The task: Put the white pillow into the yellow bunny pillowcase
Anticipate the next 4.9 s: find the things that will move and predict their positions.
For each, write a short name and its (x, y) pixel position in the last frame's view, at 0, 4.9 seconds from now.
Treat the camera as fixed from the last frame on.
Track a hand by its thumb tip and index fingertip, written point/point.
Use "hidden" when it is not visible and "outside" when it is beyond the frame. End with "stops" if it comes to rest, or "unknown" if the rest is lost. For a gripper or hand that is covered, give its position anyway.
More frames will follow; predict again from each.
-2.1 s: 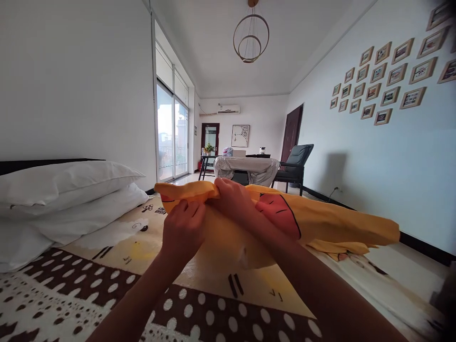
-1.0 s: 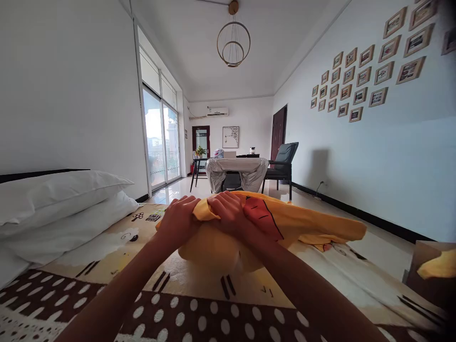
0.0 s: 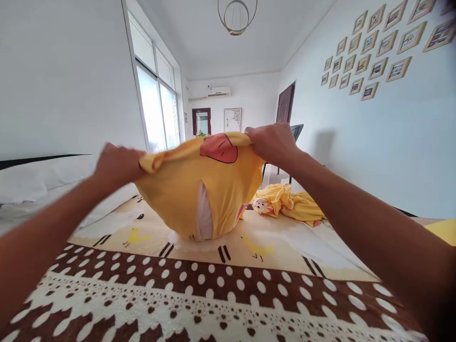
yellow bunny pillowcase: (199, 185) (206, 260)
left hand: (143, 160)/(134, 160) (135, 244)/(133, 255)
right hand: (251, 141)/(249, 139) (293, 259)/(292, 268)

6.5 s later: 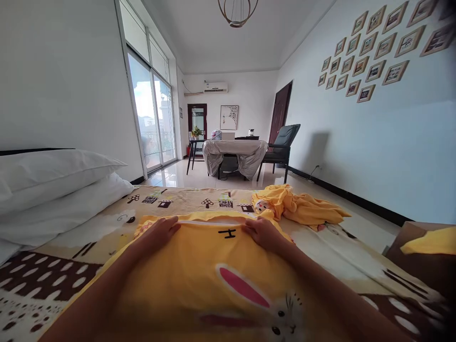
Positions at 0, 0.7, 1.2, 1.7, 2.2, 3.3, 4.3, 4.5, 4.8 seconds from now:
yellow bunny pillowcase: (210, 276) (212, 272) (209, 282) (203, 250) (214, 268) (210, 259) (199, 242) (197, 244) (206, 248)
left hand: (179, 225)/(176, 230) (184, 222)/(184, 227) (181, 222)/(177, 231) (181, 205)/(168, 207) (187, 238)/(177, 254) (188, 243)/(178, 253) (244, 218)/(233, 220) (241, 214)/(231, 222) (237, 215)/(231, 223)
right hand: (243, 225)/(248, 231) (250, 227)/(251, 232) (241, 227)/(244, 234) (264, 214)/(275, 222) (249, 233)/(251, 244) (251, 243)/(257, 259) (268, 216)/(268, 228) (276, 222)/(273, 231) (280, 222)/(278, 219)

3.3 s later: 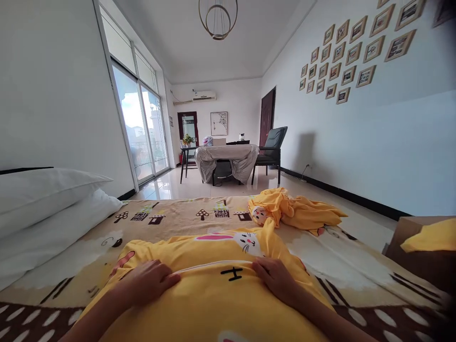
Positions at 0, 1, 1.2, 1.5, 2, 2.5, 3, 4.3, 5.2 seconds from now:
yellow bunny pillowcase: (207, 288) (194, 265) (191, 267) (202, 273) (214, 276) (203, 266) (198, 267) (197, 263) (201, 265)
white pillow: (196, 257) (196, 257) (196, 257) (196, 257) (196, 257) (196, 257) (196, 257) (193, 271) (193, 271)
left hand: (179, 273)/(168, 286) (241, 233)/(230, 235) (237, 229)/(228, 237) (233, 229)/(228, 239) (262, 227)/(257, 231) (268, 301)/(259, 304) (263, 303)/(265, 297) (270, 273)/(264, 288) (271, 266)/(273, 255)
right hand: (251, 264)/(259, 282) (266, 228)/(267, 240) (275, 233)/(273, 243) (279, 234)/(276, 231) (257, 270)/(254, 263) (256, 270)/(254, 269) (268, 253)/(258, 248) (279, 247)/(270, 244) (279, 249)/(266, 237)

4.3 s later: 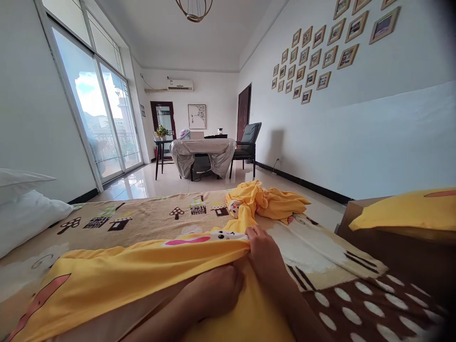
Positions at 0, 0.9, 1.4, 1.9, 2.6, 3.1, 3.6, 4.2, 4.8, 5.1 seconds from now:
yellow bunny pillowcase: (164, 274) (168, 276) (171, 276) (171, 276) (173, 274) (175, 272) (172, 276) (171, 276) stops
white pillow: (132, 314) (128, 318) (120, 321) (121, 321) (121, 321) (118, 324) (116, 327) (124, 334) (124, 331) (120, 334)
left hand: (244, 276)/(238, 292) (246, 268)/(248, 253) (237, 254)/(246, 241) unknown
right hand: (254, 244)/(245, 241) (255, 246)/(242, 234) (247, 241)/(237, 233) (254, 244)/(242, 223) (252, 243)/(242, 230) (248, 248)/(240, 229) (254, 245)/(241, 237) (253, 246)/(242, 232) (250, 247)/(239, 240) (248, 245)/(243, 243)

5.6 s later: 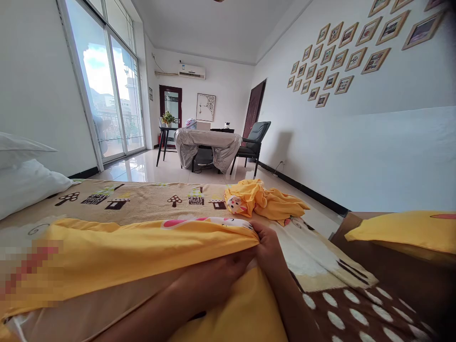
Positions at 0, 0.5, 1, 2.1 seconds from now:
white pillow: (107, 308) (108, 307) (107, 307) (119, 302)
left hand: (235, 270)/(253, 252) (234, 268)/(253, 248) (231, 271)/(247, 261) (242, 259)/(250, 250)
right hand: (242, 241)/(235, 233) (244, 242)/(237, 233) (245, 241)/(237, 236) (245, 244)/(240, 242)

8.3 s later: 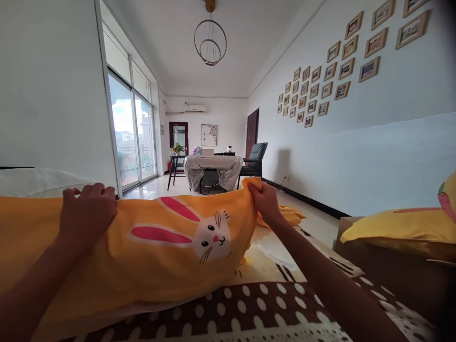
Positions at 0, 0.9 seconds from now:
yellow bunny pillowcase: (142, 252) (159, 263)
left hand: (129, 197)/(128, 203) (253, 198)/(243, 210)
right hand: (247, 183)/(251, 192) (259, 202)/(253, 202)

